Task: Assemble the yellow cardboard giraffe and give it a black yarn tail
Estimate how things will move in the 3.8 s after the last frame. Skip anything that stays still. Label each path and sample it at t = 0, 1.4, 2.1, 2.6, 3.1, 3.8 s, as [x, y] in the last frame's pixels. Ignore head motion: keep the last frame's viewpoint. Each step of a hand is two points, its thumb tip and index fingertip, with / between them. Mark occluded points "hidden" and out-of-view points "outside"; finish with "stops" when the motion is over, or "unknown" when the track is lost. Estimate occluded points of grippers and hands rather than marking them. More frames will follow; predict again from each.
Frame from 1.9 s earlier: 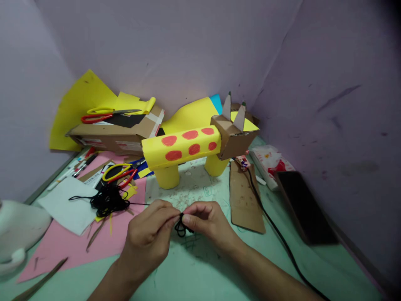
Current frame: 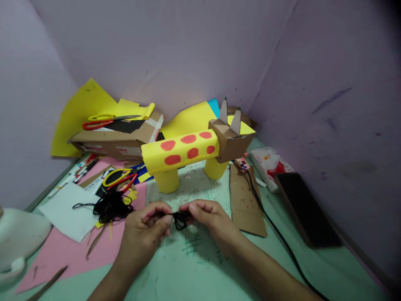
left hand: [174, 215]/[171, 217] [178, 213]/[173, 213] [179, 213]/[175, 216] [178, 213]/[173, 214] [176, 211]/[171, 212] [178, 217]/[183, 221]
right hand: [189, 206]/[181, 212] [182, 227]/[187, 212] [185, 218]/[186, 217] [184, 217]/[187, 216] [186, 214]/[185, 211] [183, 221]/[175, 207]

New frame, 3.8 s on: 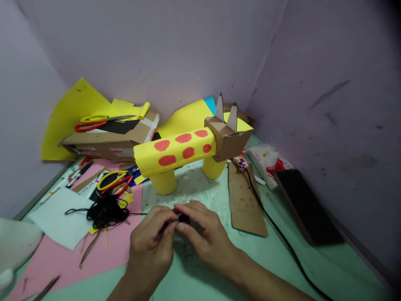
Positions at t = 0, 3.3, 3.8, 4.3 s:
scissors with red and yellow handles: [120, 179] [120, 179] [120, 179] [131, 177]
right hand: [179, 224]/[171, 209] [168, 223]/[173, 222] unknown

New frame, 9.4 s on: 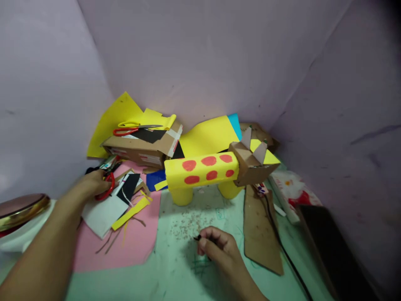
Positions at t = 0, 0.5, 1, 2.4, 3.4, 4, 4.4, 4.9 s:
small looped black yarn tassel: [200, 239] [203, 241] [202, 243] [202, 254] [208, 234] [200, 231] [192, 224] [202, 241]
left hand: [119, 174]/[111, 181] [191, 238]/[189, 232] [195, 236]/[196, 245] [193, 238]/[194, 250] [202, 234]/[198, 237] [198, 231]/[194, 234] [193, 225]/[187, 222] [203, 238]/[202, 238]
right hand: [198, 238]/[199, 242] [199, 236]/[198, 241] [198, 238]/[198, 242] [202, 240]/[196, 250] [201, 233]/[196, 233] [207, 226]/[202, 231] [221, 213]/[208, 216] [191, 249]/[189, 228]

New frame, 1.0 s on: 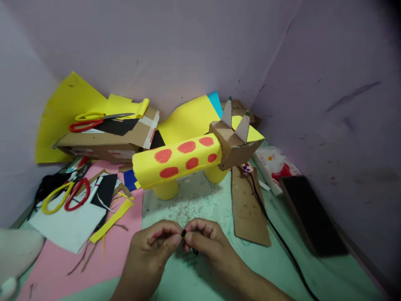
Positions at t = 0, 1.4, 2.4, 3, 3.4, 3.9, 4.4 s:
small looped black yarn tassel: [188, 240] [188, 254] [194, 229] [185, 228] [176, 221] [188, 238] [195, 237]
left hand: [180, 234]/[181, 244] [177, 238]/[179, 251] [186, 232]/[184, 233] [182, 228]/[180, 230] [175, 224]/[171, 219] [187, 237]/[188, 233] [187, 233]/[187, 239]
right hand: [183, 237]/[184, 240] [185, 239]/[181, 250] [184, 231]/[180, 231] [191, 222]/[188, 226] [205, 204]/[193, 209] [176, 249]/[172, 227] [181, 239]/[181, 233]

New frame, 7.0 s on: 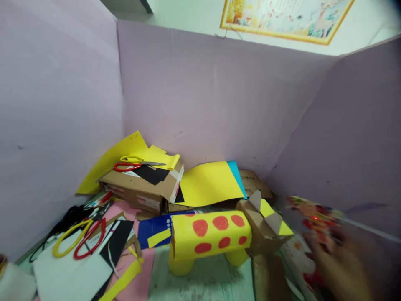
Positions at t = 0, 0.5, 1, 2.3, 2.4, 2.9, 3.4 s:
small looped black yarn tassel: hidden [128, 185] [142, 189] [148, 224] [148, 234] [151, 241] [170, 207]
floral-patterned hot glue gun: hidden hidden [214, 225] outside outside outside outside

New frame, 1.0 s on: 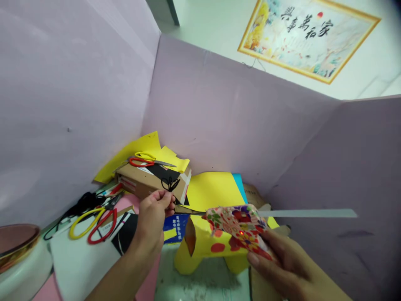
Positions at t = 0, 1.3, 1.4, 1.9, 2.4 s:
small looped black yarn tassel: [169, 185] [164, 219] [161, 229] [164, 235] [184, 207]
floral-patterned hot glue gun: [239, 226] outside outside outside outside
left hand: [176, 194]/[172, 198] [162, 227]/[160, 228] [158, 239]/[156, 239] [159, 245]/[157, 246] [186, 209]/[189, 214]

